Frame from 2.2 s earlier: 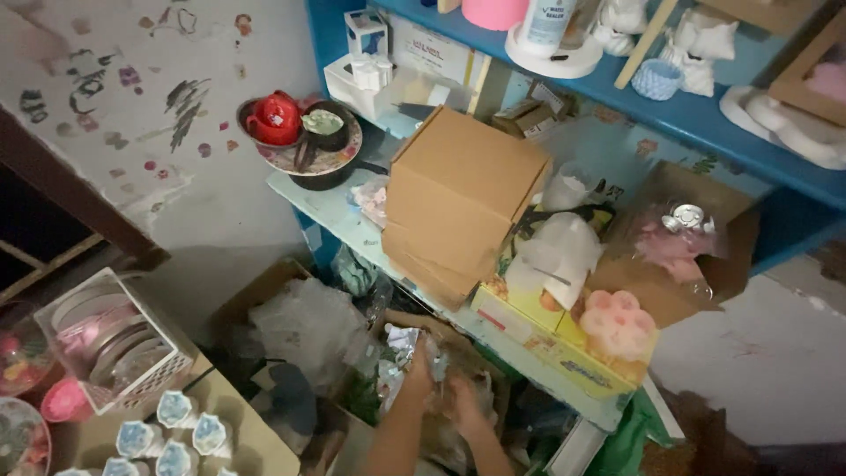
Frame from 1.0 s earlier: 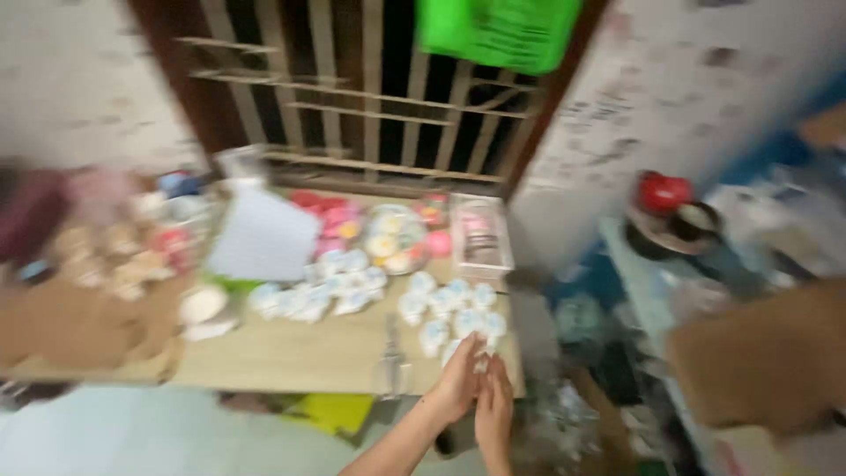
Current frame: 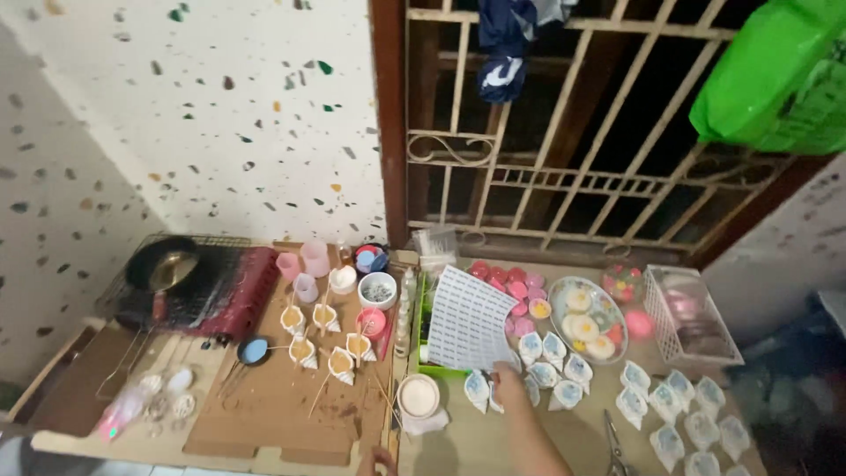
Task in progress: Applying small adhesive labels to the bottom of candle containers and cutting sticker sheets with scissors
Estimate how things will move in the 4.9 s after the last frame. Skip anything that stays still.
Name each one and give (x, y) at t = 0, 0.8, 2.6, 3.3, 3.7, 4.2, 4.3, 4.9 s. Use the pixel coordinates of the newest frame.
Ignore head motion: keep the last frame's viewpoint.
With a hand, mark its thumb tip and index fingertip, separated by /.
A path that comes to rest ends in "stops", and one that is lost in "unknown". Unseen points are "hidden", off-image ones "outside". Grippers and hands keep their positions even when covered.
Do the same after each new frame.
white printed label sheet: (469, 321) outside outside outside outside (493, 373) (457, 331) (503, 355)
light blue roll of sticker sheets: hidden outside hidden outside (546, 409) (424, 333) (381, 313) (436, 325)
thin rubber band: hidden hidden hidden outside (567, 355) hidden hidden hidden
left hand: (392, 457)/(390, 452) outside outside outside (563, 435)/(553, 412) (434, 344)/(420, 315) (401, 321)/(390, 309) (429, 314)/(437, 319)
right hand: (497, 363)/(492, 360) outside unknown

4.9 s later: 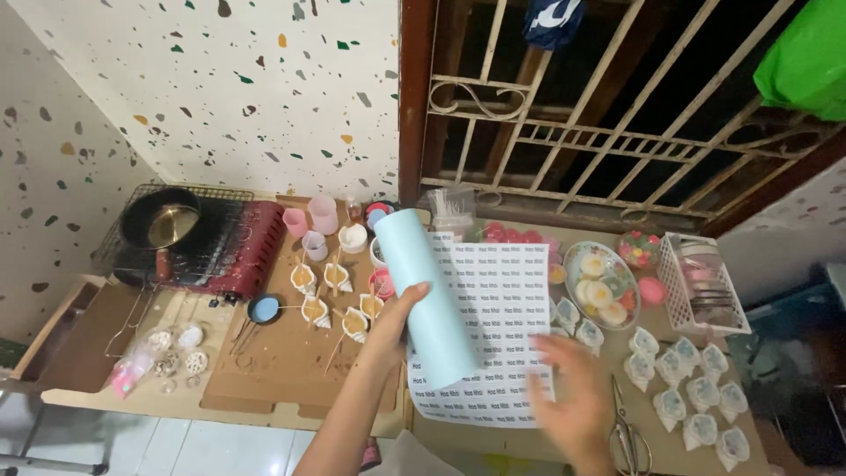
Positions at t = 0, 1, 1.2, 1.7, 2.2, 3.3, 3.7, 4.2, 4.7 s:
white printed label sheet: (492, 331) (480, 347) (508, 317) (504, 375) (488, 423) (409, 458) (442, 442) (439, 439) (455, 438)
light blue roll of sticker sheets: (427, 299) (547, 354) (520, 384) (532, 367) (513, 372) (486, 404) (492, 398) (488, 378) (489, 373)
left hand: (420, 290)/(428, 292) (392, 270)/(428, 279) (430, 318)/(463, 296) (453, 326)/(465, 296) (447, 329)/(450, 294) (444, 347)/(458, 333) (432, 327)/(448, 315) (451, 355)/(456, 334) (443, 351)/(449, 337)
right hand: (541, 372)/(545, 348) (566, 346)/(588, 316) (571, 350)/(590, 318) (578, 354)/(582, 325) (568, 358)/(567, 323) (499, 446)/(475, 366) (512, 381)/(485, 344) (523, 390)/(497, 345) (523, 382)/(511, 345)

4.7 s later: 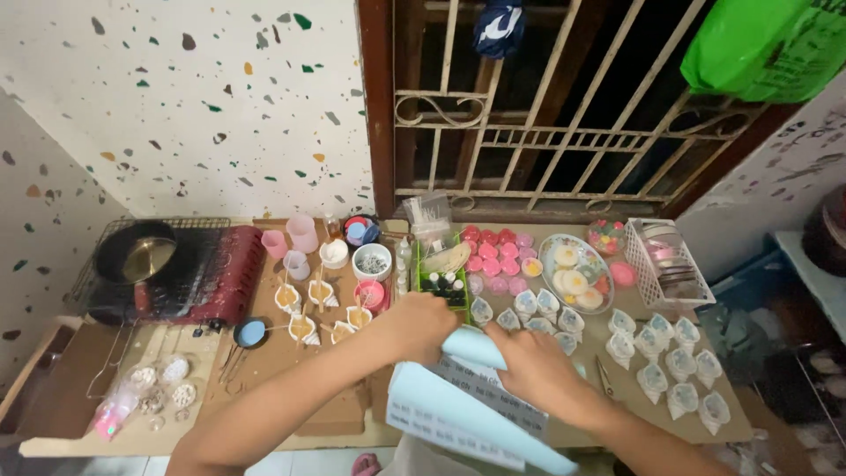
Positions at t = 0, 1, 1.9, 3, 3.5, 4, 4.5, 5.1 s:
white printed label sheet: (449, 430) (444, 411) (463, 377) (460, 319) hidden hidden hidden hidden
light blue roll of sticker sheets: (476, 364) (484, 353) (492, 326) (494, 294) (482, 294) (492, 380) (476, 393) (458, 350)
left hand: (430, 347)/(435, 333) (457, 325)/(460, 317) (465, 312)/(467, 305) (459, 306)/(458, 283) (453, 296)/(461, 276) (490, 409)/(503, 379) (475, 436)/(488, 415) (470, 363)/(477, 332)
right hand: (509, 368)/(494, 334) (508, 360)/(499, 329) (505, 340)/(509, 313) (511, 304)/(504, 270) (504, 304)/(505, 279) (543, 299)/(529, 282) (515, 314)/(496, 325) (512, 409)/(514, 408)

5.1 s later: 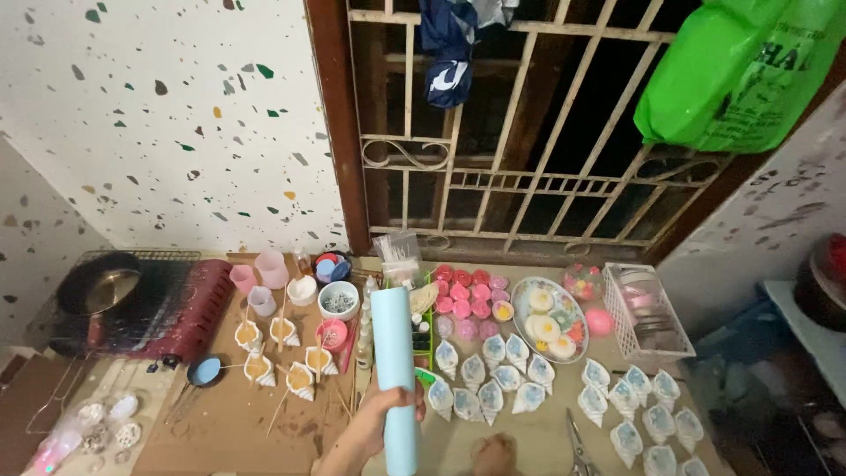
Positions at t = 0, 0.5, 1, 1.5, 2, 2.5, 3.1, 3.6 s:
light blue roll of sticker sheets: (395, 381) (455, 406) outside outside outside outside outside outside
left hand: (405, 395)/(419, 361) (448, 454)/(460, 406) outside outside outside outside outside outside
right hand: (485, 436)/(488, 435) (471, 414)/(460, 393) outside/(504, 475) outside outside unknown

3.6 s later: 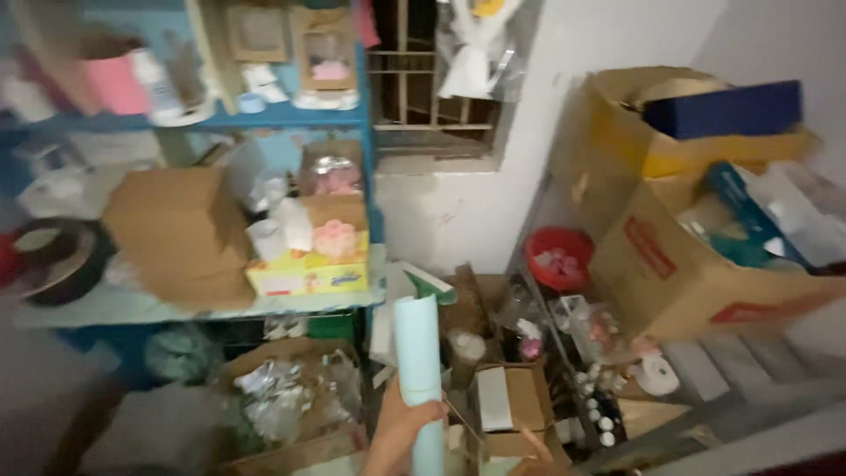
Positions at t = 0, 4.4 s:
left hand: (436, 407)/(426, 374) outside
right hand: (526, 463)/(532, 448) outside

